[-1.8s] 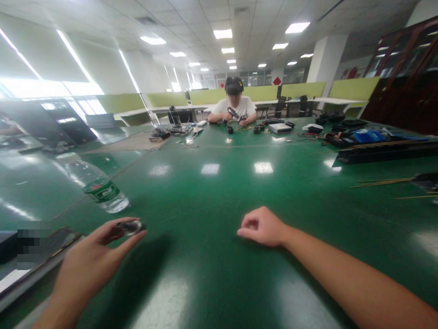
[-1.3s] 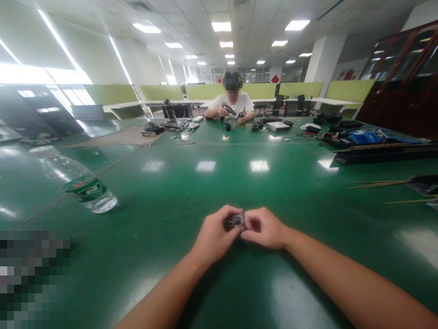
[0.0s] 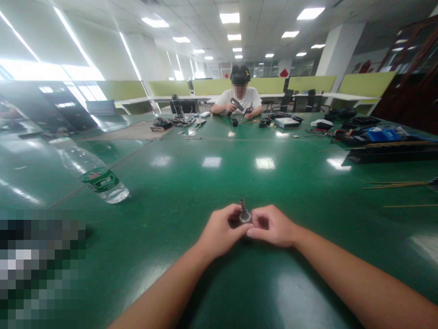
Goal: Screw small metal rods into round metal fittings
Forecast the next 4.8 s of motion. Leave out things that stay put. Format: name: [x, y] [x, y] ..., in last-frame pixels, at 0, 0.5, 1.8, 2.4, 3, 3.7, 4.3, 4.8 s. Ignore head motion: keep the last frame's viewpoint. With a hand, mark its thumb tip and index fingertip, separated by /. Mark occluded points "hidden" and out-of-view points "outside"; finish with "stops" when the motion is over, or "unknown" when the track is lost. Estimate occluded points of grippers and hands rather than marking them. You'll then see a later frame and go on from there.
left hand: [252, 227]/[250, 218] [254, 225]/[251, 221] [244, 220]/[245, 211] [242, 220]/[246, 213] [244, 221]/[247, 214] [245, 223]/[247, 213] [242, 221]/[245, 213] [239, 219]/[242, 210]
right hand: [247, 235]/[261, 232] [247, 238]/[262, 232] [252, 222]/[249, 219] [251, 226]/[247, 216] [250, 222]/[248, 218] stops

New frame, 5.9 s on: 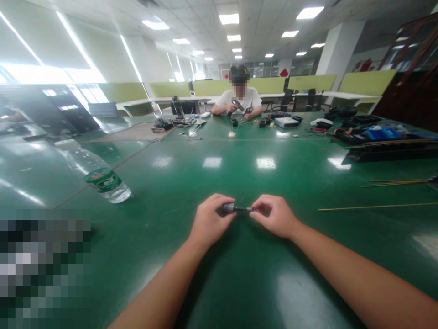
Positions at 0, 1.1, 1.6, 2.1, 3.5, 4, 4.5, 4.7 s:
round metal fitting with stem: [231, 208] hidden hidden [73, 273] [73, 273] [124, 234] [153, 211] [225, 199]
right hand: [253, 214]/[253, 213] [250, 215]/[249, 214] [249, 216]/[248, 214] [247, 220]/[248, 218] [243, 229]/[248, 228] stops

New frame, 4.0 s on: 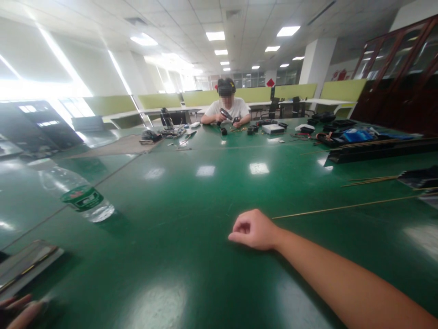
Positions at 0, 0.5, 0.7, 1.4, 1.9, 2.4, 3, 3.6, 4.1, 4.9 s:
round metal fitting with stem: [101, 256] [136, 228] [211, 210] [225, 223] [225, 224] [225, 226] [226, 222] stops
right hand: [229, 239]/[235, 237] [228, 239]/[235, 238] [229, 239]/[235, 237] [231, 243]/[236, 234] [231, 243]/[235, 234] [231, 243]/[236, 235] [231, 243]/[235, 234] [232, 240]/[237, 234] [241, 228]/[237, 219] [238, 227]/[234, 224]

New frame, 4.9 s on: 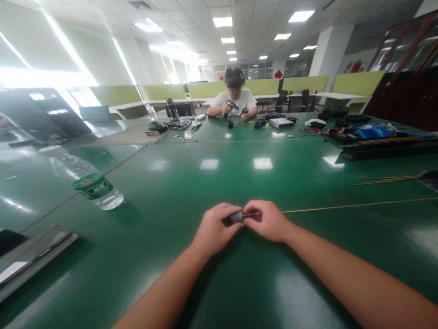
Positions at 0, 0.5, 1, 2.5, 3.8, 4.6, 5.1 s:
left hand: [241, 222]/[245, 214] [241, 221]/[244, 212] [240, 223]/[244, 214] [238, 223]/[242, 213] [237, 222]/[242, 212] [235, 221]/[240, 209] [232, 218]/[237, 207]

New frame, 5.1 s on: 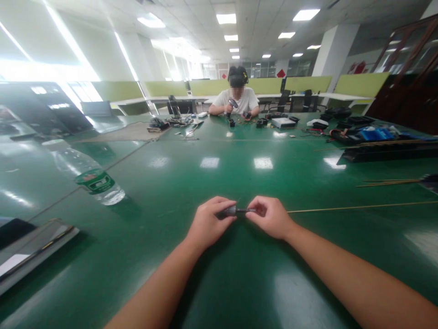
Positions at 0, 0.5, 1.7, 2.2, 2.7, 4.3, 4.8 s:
round metal fitting with stem: [232, 211] [229, 210] [160, 204] [127, 230] [56, 286] [56, 286] [110, 249]
left hand: [233, 216]/[238, 205] [230, 214]/[235, 204] [170, 210]/[160, 202] unknown
right hand: [248, 215]/[249, 214] [249, 213]/[250, 212] [245, 220]/[245, 218] [244, 222]/[244, 220] [243, 222]/[244, 220] [241, 224]/[238, 218] [241, 225]/[239, 218]

